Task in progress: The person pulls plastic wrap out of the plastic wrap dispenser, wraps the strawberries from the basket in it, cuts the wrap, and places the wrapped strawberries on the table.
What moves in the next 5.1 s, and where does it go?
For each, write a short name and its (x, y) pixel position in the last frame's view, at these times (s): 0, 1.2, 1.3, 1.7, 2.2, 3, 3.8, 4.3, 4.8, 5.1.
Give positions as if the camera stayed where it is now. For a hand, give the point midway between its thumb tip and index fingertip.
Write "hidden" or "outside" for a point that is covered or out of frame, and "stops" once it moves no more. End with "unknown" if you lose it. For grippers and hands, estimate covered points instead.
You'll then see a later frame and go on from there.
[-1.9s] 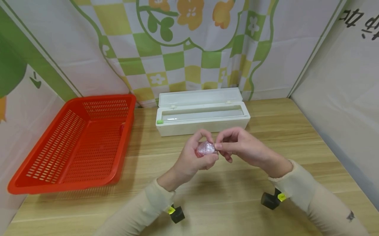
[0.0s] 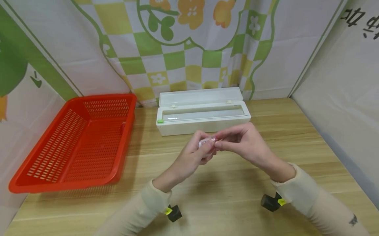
strawberry wrapped in plastic film: (207, 144) (209, 150) (210, 150) (210, 151) (209, 149) (208, 150) (212, 154) (216, 160) (219, 159) (221, 158)
left hand: (208, 140) (208, 140) (208, 141) (207, 144) (210, 145) (207, 142) (211, 152) (213, 153) (216, 151) (216, 149)
right hand: (209, 141) (209, 141) (209, 142) (208, 144) (209, 145) (209, 141) (214, 151) (218, 155) (221, 154) (225, 152)

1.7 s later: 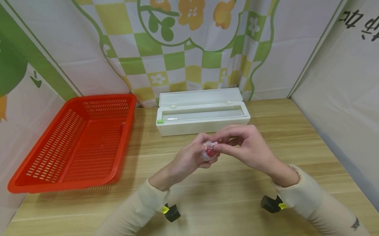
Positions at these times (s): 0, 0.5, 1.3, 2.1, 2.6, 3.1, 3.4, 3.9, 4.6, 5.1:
strawberry wrapped in plastic film: (210, 151) (209, 149) (208, 150) (212, 154) (216, 160) (219, 159) (221, 158) (244, 141) (273, 129) (272, 134)
left hand: (207, 144) (210, 145) (207, 142) (211, 152) (213, 153) (216, 151) (216, 149) (193, 135) (172, 130) (173, 131)
right hand: (208, 144) (208, 145) (209, 142) (214, 151) (217, 155) (220, 154) (225, 153) (247, 138) (269, 128) (269, 134)

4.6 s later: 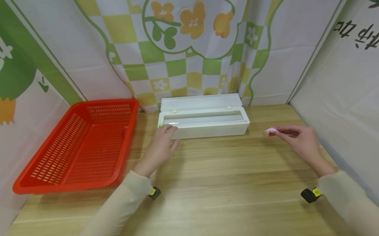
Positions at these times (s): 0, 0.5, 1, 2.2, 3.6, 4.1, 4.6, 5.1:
left hand: (174, 133) (174, 134) (174, 135) (174, 135) (178, 122) (178, 122) (174, 119) (171, 120)
right hand: (268, 132) (269, 138) (269, 141) (270, 133) (230, 116) (231, 117) (228, 116) (228, 112)

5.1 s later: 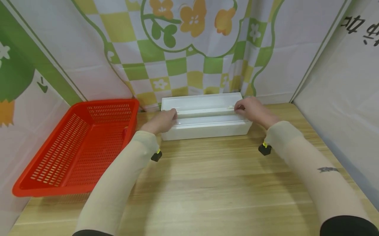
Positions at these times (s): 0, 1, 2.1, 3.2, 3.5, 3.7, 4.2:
sheet of clear plastic wrap: (206, 118) (206, 116) (205, 109) (205, 97) (206, 91) (206, 87) (206, 77)
left hand: (171, 120) (168, 117) (165, 107) (160, 78) (158, 67) (156, 60) (151, 41)
right hand: (229, 111) (232, 109) (235, 100) (241, 73) (245, 63) (247, 56) (252, 35)

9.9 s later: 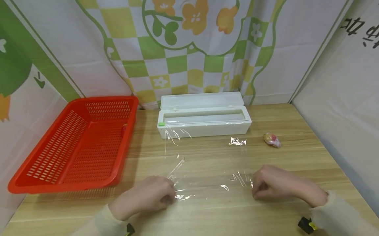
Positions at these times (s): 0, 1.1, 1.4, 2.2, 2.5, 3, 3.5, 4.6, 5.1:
red strawberry: (123, 130) (123, 130) (123, 130) (123, 130) (123, 130) (123, 130) (122, 127) (120, 123) (112, 115)
left hand: (163, 200) (157, 187) (135, 150) (112, 109) (119, 118) (125, 122) (126, 127) (123, 123) (119, 113)

